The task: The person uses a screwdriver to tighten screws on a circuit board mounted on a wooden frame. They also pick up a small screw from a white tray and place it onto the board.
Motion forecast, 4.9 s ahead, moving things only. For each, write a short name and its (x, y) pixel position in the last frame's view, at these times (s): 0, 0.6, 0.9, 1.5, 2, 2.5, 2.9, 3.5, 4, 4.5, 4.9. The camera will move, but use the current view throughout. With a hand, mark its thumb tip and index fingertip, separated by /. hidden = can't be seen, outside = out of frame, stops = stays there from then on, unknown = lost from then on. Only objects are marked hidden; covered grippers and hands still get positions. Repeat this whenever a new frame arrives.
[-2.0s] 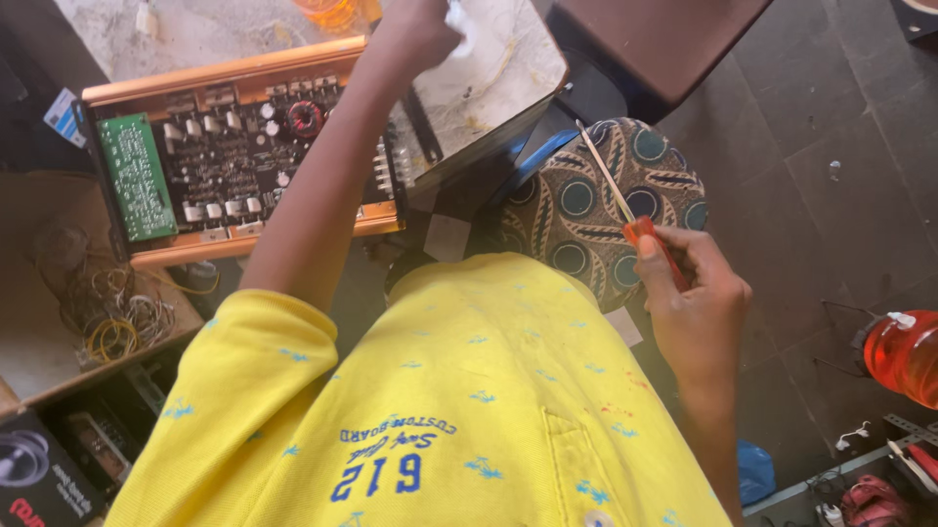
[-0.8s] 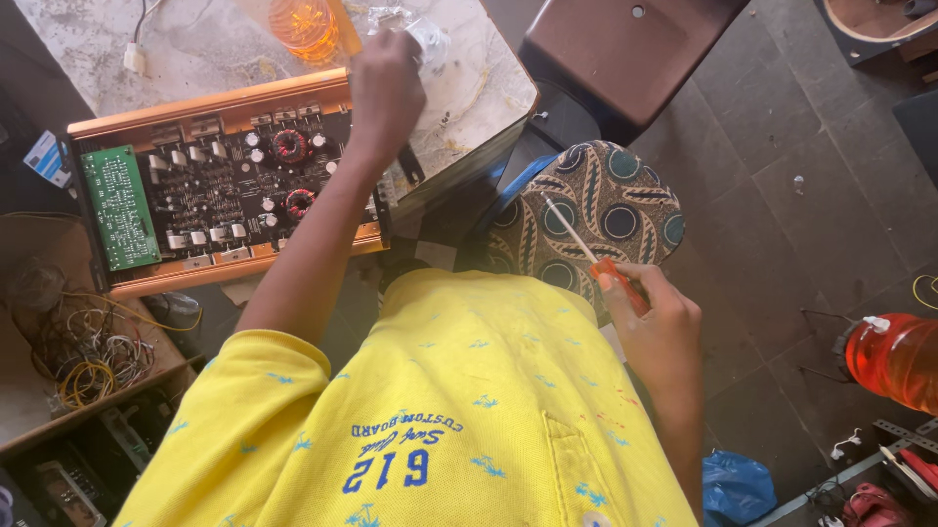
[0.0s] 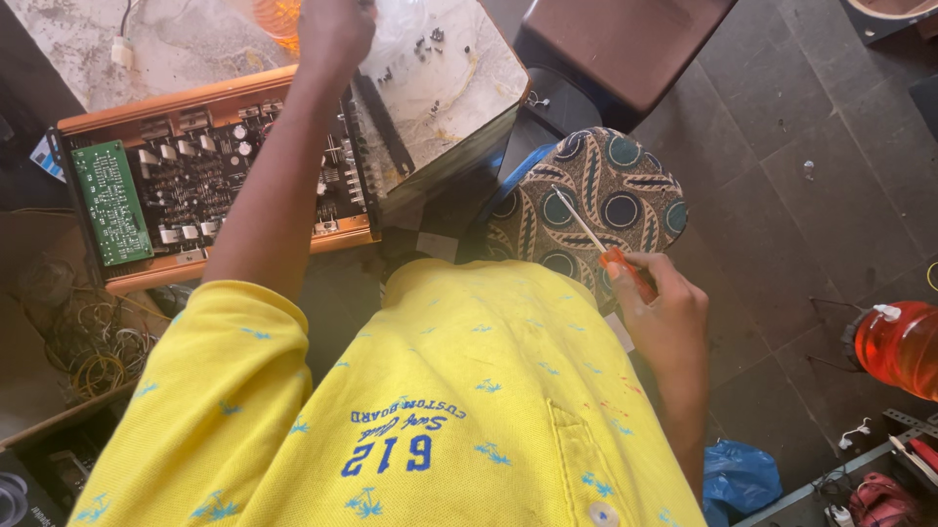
red-handled screwdriver: (613, 261) (609, 261) (642, 230) (514, 232) (418, 219) (382, 244) (295, 181) (261, 125) (304, 152) (312, 162) (277, 131)
small clear plastic bag: (400, 39) (377, 34) stops
small dark screw: hidden hidden hidden (398, 106) (323, 107) (325, 178) (297, 167) hidden hidden hidden hidden
right hand: (612, 269)/(625, 255) (612, 270)/(624, 253) (634, 257)/(653, 234) (524, 269)/(543, 227) (430, 259)/(435, 213) (394, 272)/(417, 231) (298, 186)/(358, 166) (255, 125)/(299, 101) (303, 160)/(364, 143) (315, 164)/(373, 154) (282, 129)/(329, 111)

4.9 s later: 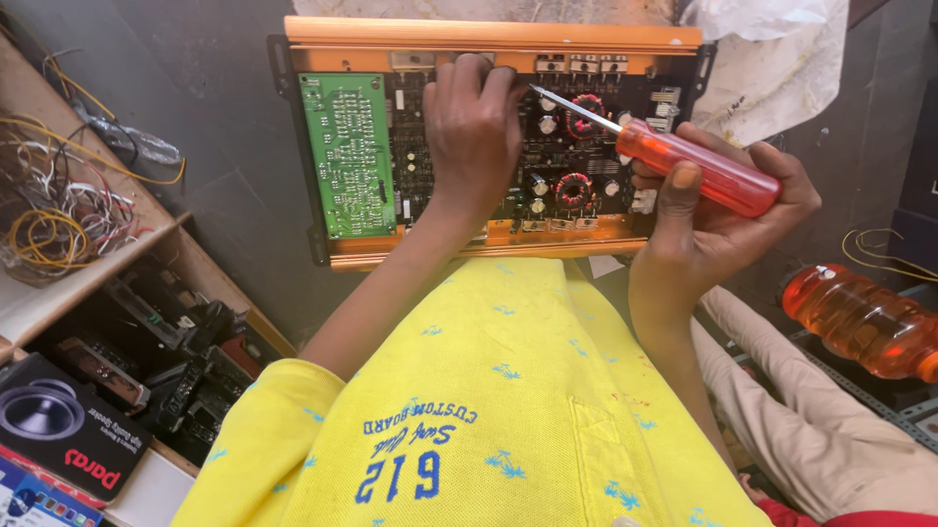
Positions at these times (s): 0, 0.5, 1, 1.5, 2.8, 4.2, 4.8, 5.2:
red-handled screwdriver: (642, 142) (657, 125) (633, 128) (628, 130) (578, 46) (564, 59) (659, 72) (665, 76)
orange-framed amplifier with circuit board: (490, 143) (490, 143) (490, 143) (490, 143) (490, 143) (484, 144) (466, 144) (477, 148)
left hand: (515, 87)/(509, 79) (516, 87)/(511, 76) (519, 90)/(513, 83) (518, 90)/(515, 81) (502, 60)/(500, 47) (370, 67)/(287, 2) (387, 104)/(325, 46) (384, 108)/(326, 49)
right hand: (690, 166)/(757, 161) (704, 144)/(772, 139) (676, 146)/(738, 139) (667, 153)/(726, 150) (580, 27)/outside (572, 36)/(601, 4) (644, 92)/(654, 73) (660, 115)/(669, 103)

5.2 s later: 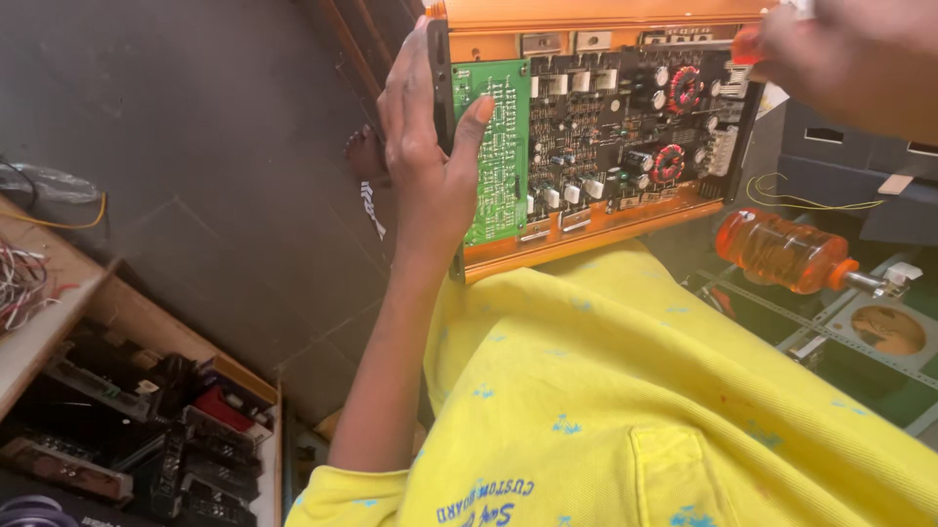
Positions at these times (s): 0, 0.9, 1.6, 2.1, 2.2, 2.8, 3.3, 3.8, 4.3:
red-handled screwdriver: (749, 45) (733, 58) (691, 23) (732, 237) (778, 216) (888, 154) (868, 169) (816, 200) (860, 156)
orange-framed amplifier with circuit board: (594, 132) (594, 133) (581, 131) (534, 109) (593, 126) stops
small dark screw: hidden hidden hidden hidden hidden hidden (822, 39) (764, 108) (711, 42)
left hand: (488, 99)/(424, 39) (488, 103)/(428, 35) (459, 95)/(404, 26) (360, 101)/(317, 84) (448, 139)/(414, 130) (714, 9)/outside (799, 34)/(800, 29) (754, 109)/(754, 97) (696, 62)/(703, 51)
right hand: (746, 82)/(751, 71) (804, 80)/(819, 38) (689, 34)/(695, 34) (732, 254)/(754, 236) (790, 224)/(802, 213) (904, 161)/(900, 163) (881, 181)/(882, 179) (829, 214)/(844, 209) (859, 188)/(891, 168)

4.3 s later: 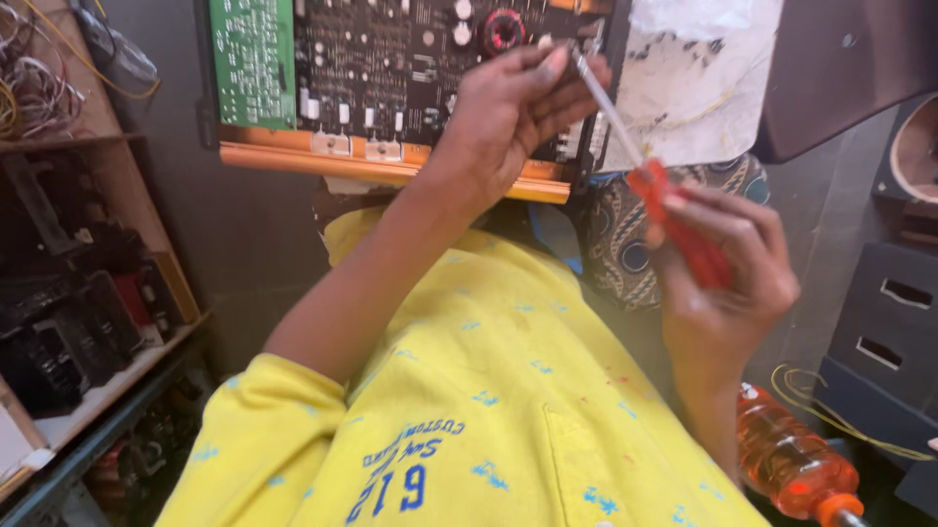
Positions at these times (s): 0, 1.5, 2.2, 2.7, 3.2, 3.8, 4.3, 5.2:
red-handled screwdriver: (649, 181) (640, 136) (620, 200) (626, 209) (618, 148) (619, 112) (624, 98) (660, 145)
left hand: (551, 59)/(570, 58) (545, 20)/(552, 11) (555, 26)/(570, 36) (569, 42)/(581, 62) (581, 102)/(581, 48) (585, 116)/(578, 59) (570, 128)/(570, 58) (578, 49)/(581, 45)
right hand: (653, 228)/(674, 203) (642, 172)/(662, 154) (622, 249)/(642, 235) (630, 257)/(649, 244) (619, 187)/(639, 167) (623, 146)/(639, 132) (628, 141)/(644, 115) (671, 177)/(683, 168)

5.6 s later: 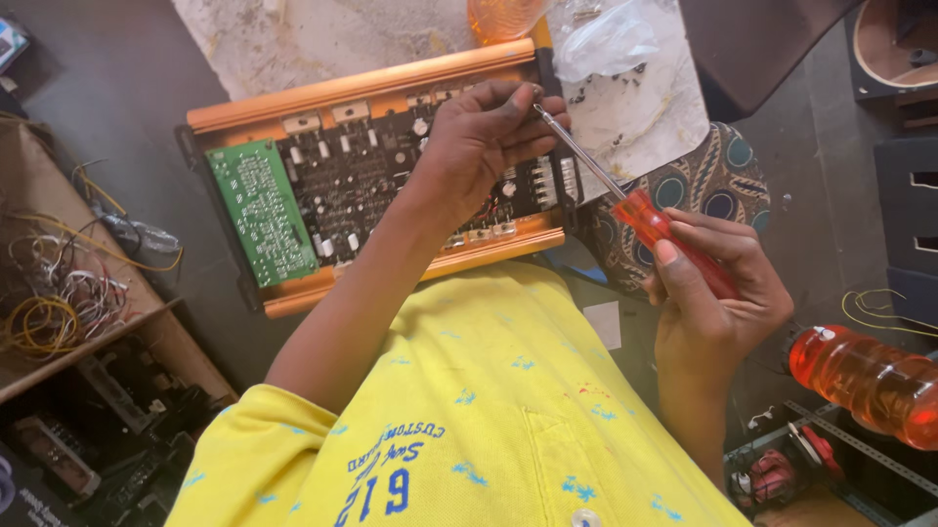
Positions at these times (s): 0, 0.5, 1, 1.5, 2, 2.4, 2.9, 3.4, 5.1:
red-handled screwdriver: (636, 212) (625, 211) (618, 193) (603, 173) (580, 158) (586, 135) (552, 55) (550, 57) (578, 104)
left hand: (520, 91)/(534, 94) (513, 103)/(526, 102) (504, 104)/(524, 101) (524, 134)/(533, 106) (528, 157)/(522, 105) (528, 150)/(525, 102) (480, 130)/(492, 104) (477, 72)/(485, 36) (499, 112)/(524, 68)
right hand: (667, 244)/(675, 234) (657, 241)/(667, 233) (647, 226)/(658, 221) (623, 199)/(632, 189) (597, 183)/(607, 176) (604, 161)/(608, 145) (572, 39)/outside (555, 32)/outside (580, 80)/(629, 37)

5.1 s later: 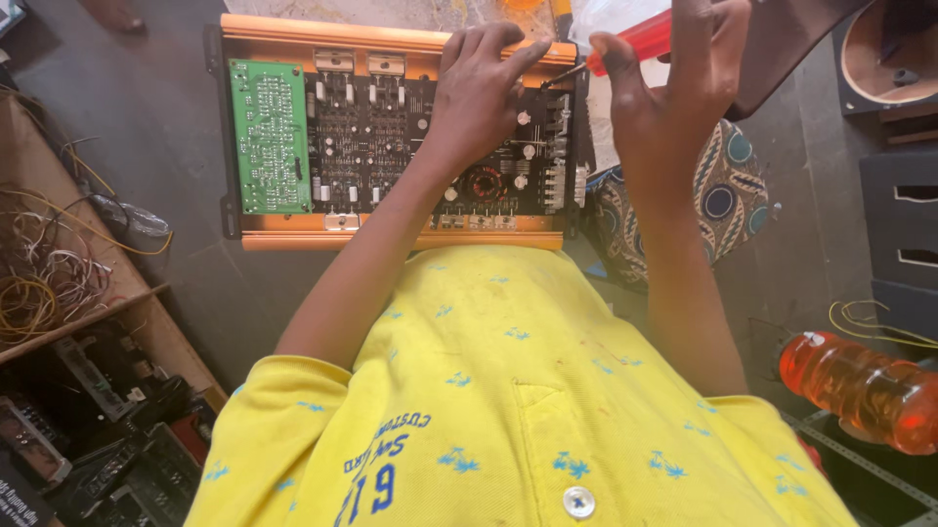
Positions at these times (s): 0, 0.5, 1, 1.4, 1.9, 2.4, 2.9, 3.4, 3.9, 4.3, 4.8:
red-handled screwdriver: (604, 59) (621, 73) (666, 96) (669, 121) (655, 121) (658, 137) (682, 158) (684, 163) (635, 145) (711, 292) (737, 243)
orange-framed amplifier with circuit board: (399, 135) (406, 153) (402, 159) (410, 170) (404, 164) (403, 156) (391, 162) (384, 159) (404, 142) stops
left hand: (514, 85)/(542, 39) (504, 63)/(501, 59) (526, 75)/(514, 69) (523, 91)/(521, 85) (518, 88)/(517, 87) (536, 92)/(518, 85) (511, 98)/(518, 95) (515, 98)/(517, 94) (511, 75)/(500, 62) (583, 91)/(581, 72) (577, 65)/(584, 53)
right hand: (606, 35)/outside (651, 95)/(662, 85) (658, 99)/(672, 112) (680, 129)/(721, 111) (666, 115)/(690, 106) (734, 135)/(692, 109) (699, 179)/(719, 146) (679, 177)/(716, 175) (630, 150)/(676, 159) (719, 299)/(704, 317) (735, 255)/(729, 265)

